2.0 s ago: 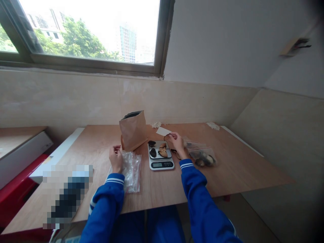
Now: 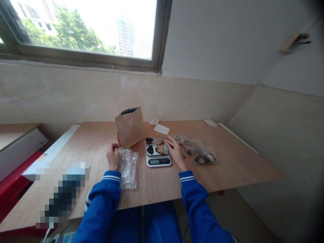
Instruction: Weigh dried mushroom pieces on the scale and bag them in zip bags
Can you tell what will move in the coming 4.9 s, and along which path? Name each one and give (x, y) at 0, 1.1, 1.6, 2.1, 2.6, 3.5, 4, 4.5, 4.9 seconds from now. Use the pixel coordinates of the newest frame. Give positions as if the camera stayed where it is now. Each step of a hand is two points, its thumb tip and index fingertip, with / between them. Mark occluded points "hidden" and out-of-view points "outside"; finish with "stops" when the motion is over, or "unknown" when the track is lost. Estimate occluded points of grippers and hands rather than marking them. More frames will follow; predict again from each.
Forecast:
small dark mushroom strip: hidden hidden hidden hidden (154, 142) (175, 157) (175, 160) stops
thin mushroom slice: hidden (170, 140) (158, 139) (160, 143) stops
left hand: (117, 149)/(119, 146) (117, 150)/(120, 147) (117, 149)/(120, 147) (117, 150)/(121, 147) (117, 150)/(121, 147) (120, 149)/(124, 150) (150, 142)/(151, 140) unknown
right hand: (167, 144)/(167, 136) (172, 143)/(171, 138) (162, 139)/(159, 134) (170, 146)/(167, 145) (154, 143)/(154, 143) (176, 158)/(175, 159) (179, 161)/(175, 161) (181, 161)/(177, 159) (159, 169)/(155, 168)

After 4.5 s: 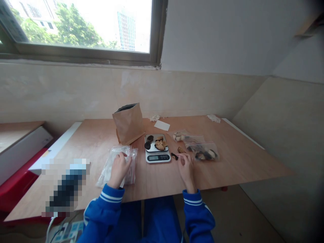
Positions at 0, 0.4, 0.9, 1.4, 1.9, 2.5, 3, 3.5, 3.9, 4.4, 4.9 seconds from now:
clear zip bag: hidden (120, 160) (135, 156) (132, 151) (137, 152) (140, 153) (142, 157) (137, 149) stops
bunch of tan mushroom slices: (160, 144) (160, 144) (160, 144) (159, 145) (158, 144) (145, 144) (141, 145) (136, 145) (136, 145) (136, 145) (137, 148)
dark oval mushroom piece: (147, 145) (147, 145) (147, 145) (147, 145) (147, 145) hidden hidden (148, 142) (148, 141) (150, 139) (140, 140)
right hand: (180, 157)/(176, 155) (157, 164)/(153, 163) (149, 150)/(150, 159) (157, 146)/(158, 139) (155, 145)/(155, 142) (143, 138)/(144, 142) (138, 136)/(143, 140) (145, 143)/(146, 135) (146, 143)/(146, 138) (149, 139)/(150, 135) (136, 142)/(138, 137)

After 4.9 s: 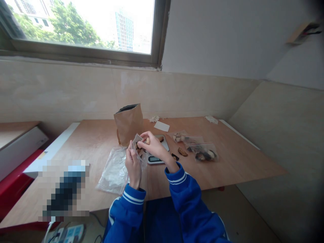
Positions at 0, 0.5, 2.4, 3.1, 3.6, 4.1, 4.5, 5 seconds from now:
clear zip bag: (140, 152) (141, 152) (142, 149) (150, 157) (148, 161) stops
bunch of tan mushroom slices: (139, 149) (141, 153) (141, 148) (153, 163) (151, 164) (156, 163) (158, 164) (155, 164)
left hand: (133, 149)/(133, 142) (132, 150)/(132, 143) (133, 151)/(132, 143) (137, 147)/(139, 148) (132, 150)/(133, 150) (134, 150)/(134, 151) (133, 151)/(134, 152) (136, 152)/(137, 153)
right hand: (139, 143)/(140, 137) (136, 140)/(137, 144) (145, 164)/(152, 145) (162, 151)/(156, 151) (163, 152)/(160, 153) (169, 148)/(164, 147) (171, 149)/(167, 150) (163, 149)/(161, 149)

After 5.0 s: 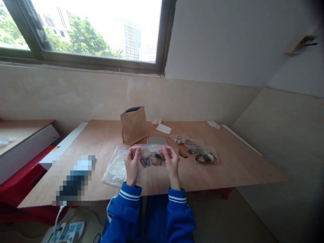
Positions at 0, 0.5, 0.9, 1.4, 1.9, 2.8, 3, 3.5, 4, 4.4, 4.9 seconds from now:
left hand: (139, 148)/(140, 150) (139, 149)/(140, 151) (140, 149)/(141, 150) (144, 151)/(144, 150) (143, 150)/(142, 150) (147, 152)/(148, 152) (147, 153)/(148, 152) (151, 154)/(152, 153) (151, 155)/(151, 154) (150, 152)/(149, 152) (138, 149)/(143, 154)
right hand: (164, 148)/(162, 148) (167, 148)/(163, 148) (168, 148)/(165, 150) (168, 147)/(164, 149) (163, 149)/(161, 151) (159, 152)/(158, 152) (160, 152)/(158, 153) (155, 154)/(155, 154) (153, 154)/(153, 154) (152, 152)/(152, 152) (163, 148)/(155, 154)

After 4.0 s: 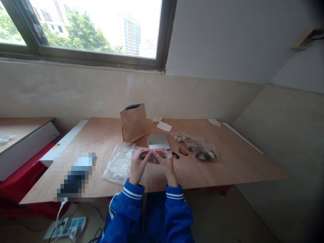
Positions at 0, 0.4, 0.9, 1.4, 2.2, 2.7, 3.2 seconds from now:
clear zip bag: (153, 156) (151, 155) (151, 156) (153, 160) (210, 164) stops
small dark mushroom strip: (176, 155) (176, 155) (176, 155) (176, 155) (176, 155) (177, 146) (155, 136)
bunch of tan mushroom slices: hidden hidden (155, 160) (158, 163) (213, 165) stops
left hand: (152, 153)/(151, 152) (150, 150)/(149, 150) (138, 147)/(143, 151) (138, 147)/(144, 151) (131, 139)/(119, 132) (129, 141)/(127, 138) (128, 142)/(127, 138)
right hand: (153, 152)/(153, 152) (153, 149)/(152, 150) (163, 146)/(155, 152) (172, 146)/(162, 153) (180, 155)/(181, 147) (178, 148)/(175, 146) (157, 140)/(155, 137)

